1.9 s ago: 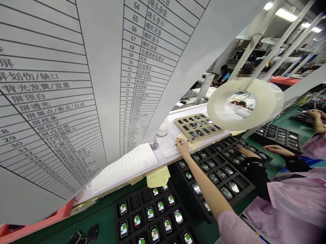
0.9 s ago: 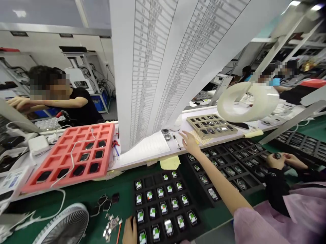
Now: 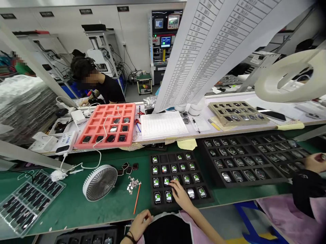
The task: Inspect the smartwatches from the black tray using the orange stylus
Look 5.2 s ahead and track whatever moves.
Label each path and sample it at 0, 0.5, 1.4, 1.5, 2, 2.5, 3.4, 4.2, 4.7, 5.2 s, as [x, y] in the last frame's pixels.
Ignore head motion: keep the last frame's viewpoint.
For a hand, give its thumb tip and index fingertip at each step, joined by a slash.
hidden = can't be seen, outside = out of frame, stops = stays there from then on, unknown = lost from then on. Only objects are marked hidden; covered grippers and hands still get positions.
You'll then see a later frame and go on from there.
orange stylus: [137, 199] [136, 199] [146, 188] [150, 186] [168, 180] [179, 158] hidden [193, 165] [195, 173] [196, 176]
smartwatch with pale gold case: [155, 160] [155, 160] [155, 160] [155, 160] [155, 160] hidden hidden [164, 160] [166, 165] [167, 166]
smartwatch with purple case: [180, 157] [180, 157] [180, 157] [180, 157] [180, 157] hidden hidden [179, 161] [180, 167] [181, 168]
left hand: [152, 216]/[151, 224] [130, 214]/[131, 210] [147, 192]/[148, 200] [151, 189]/[152, 198] [165, 183]/[166, 192] [158, 159]/[156, 156] [155, 158]/[155, 159] [167, 161]/[165, 154] [169, 165]/[167, 159] [169, 165]/[169, 160]
right hand: [173, 190]/[167, 185] [172, 191]/[167, 189] [159, 189]/[154, 182] [158, 187]/[154, 179] [166, 174]/[166, 178] [176, 153]/[177, 151] unknown

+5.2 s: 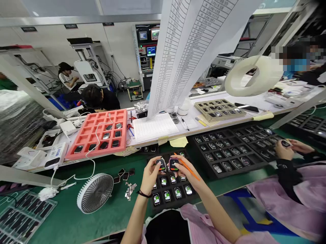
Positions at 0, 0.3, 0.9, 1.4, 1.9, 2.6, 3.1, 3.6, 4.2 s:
right hand: [175, 163]/[171, 158] [175, 166]/[172, 158] [174, 170]/[172, 157] [174, 167]/[171, 157] [174, 167]/[172, 157] [175, 162]/[172, 160] [177, 160]/[173, 158] [174, 166]/[172, 155] [175, 163]/[172, 158]

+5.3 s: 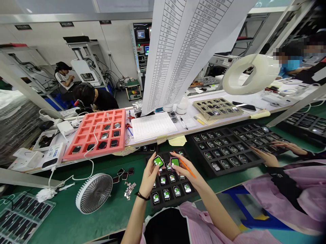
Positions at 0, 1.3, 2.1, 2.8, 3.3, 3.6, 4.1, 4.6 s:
orange stylus: [183, 165] [182, 165] [185, 172] [183, 170] [190, 163] [194, 170] [195, 170] [196, 174]
smartwatch with pale gold case: [158, 161] [159, 163] [168, 175] [166, 172] [161, 167] stops
smartwatch with purple case: [175, 162] [173, 161] [174, 172] [172, 168] [167, 164] [166, 165] [168, 165] [168, 163]
left hand: [160, 163]/[156, 152] [166, 168]/[158, 153] [171, 178]/[174, 166] [170, 175]/[172, 162] [167, 170]/[165, 157] [165, 171]/[165, 157] stops
right hand: [173, 165]/[170, 154] [174, 165]/[171, 151] [173, 171]/[168, 163] [170, 172]/[165, 161] [185, 155]/[173, 154] [190, 159]/[180, 170] [190, 160]/[180, 171] [190, 162]/[179, 174]

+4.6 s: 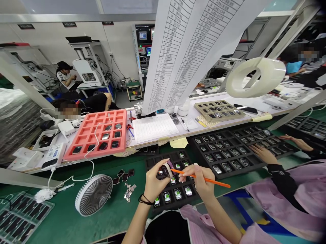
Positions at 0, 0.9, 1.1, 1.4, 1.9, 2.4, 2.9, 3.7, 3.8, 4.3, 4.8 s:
orange stylus: [201, 178] [198, 179] [199, 172] [181, 170] [193, 175] [193, 175] [194, 175] [170, 163] [167, 161] [170, 157] [185, 153]
smartwatch with pale gold case: [166, 171] [166, 171] [165, 168] [167, 171] [174, 174] [175, 174] [162, 166] [152, 160] stops
smartwatch with purple case: [171, 166] [171, 167] [170, 165] [171, 167] [178, 171] [178, 171] [179, 171] [166, 163] [162, 162] [160, 160] [160, 160]
left hand: [167, 175]/[169, 161] [168, 174]/[169, 161] [168, 172]/[168, 160] [167, 174]/[171, 161] [177, 179]/[175, 165] [178, 180]/[179, 167] [169, 172]/[161, 158] [152, 157]/[152, 155] [153, 159]/[153, 158] [150, 164]/[152, 162] [151, 163]/[152, 160]
right hand: [194, 165]/[183, 178] [192, 165]/[180, 176] [189, 163]/[181, 170] [166, 172]/[180, 171] [176, 175]/[189, 176] [176, 174]/[191, 177] [181, 169]/[191, 176] [164, 162]/[170, 166] [160, 159]/[162, 162] [167, 156]/[167, 156] [180, 153]/[181, 151]

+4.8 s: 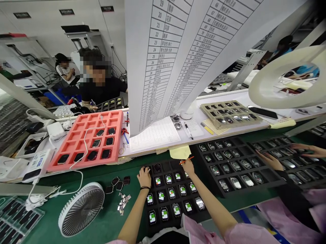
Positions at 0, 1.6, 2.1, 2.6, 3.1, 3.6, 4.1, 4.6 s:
orange stylus: [186, 161] hidden [179, 172] [178, 186] [177, 193] [184, 203] stops
smartwatch with light metal case: hidden hidden [177, 178] [175, 193] [174, 214] [176, 230] stops
smartwatch with light metal case: hidden hidden hidden [148, 184] [157, 190] [157, 200] stops
left hand: [148, 172]/[150, 168] [148, 184]/[148, 181] [147, 181]/[148, 182] [148, 181]/[149, 183] [156, 190]/[156, 182] [154, 198]/[158, 188] [157, 205]/[158, 191] [155, 201]/[158, 190]

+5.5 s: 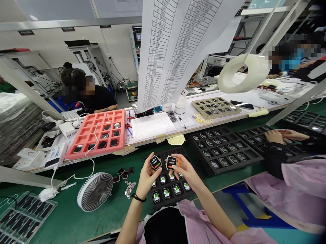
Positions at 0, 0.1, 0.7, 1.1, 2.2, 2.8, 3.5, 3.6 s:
left hand: [162, 167]/[155, 153] [160, 166]/[155, 153] [157, 163]/[156, 155] [155, 162]/[156, 156] [155, 161]/[159, 158] [158, 164]/[157, 156] [162, 167]/[159, 157] [162, 168]/[158, 157]

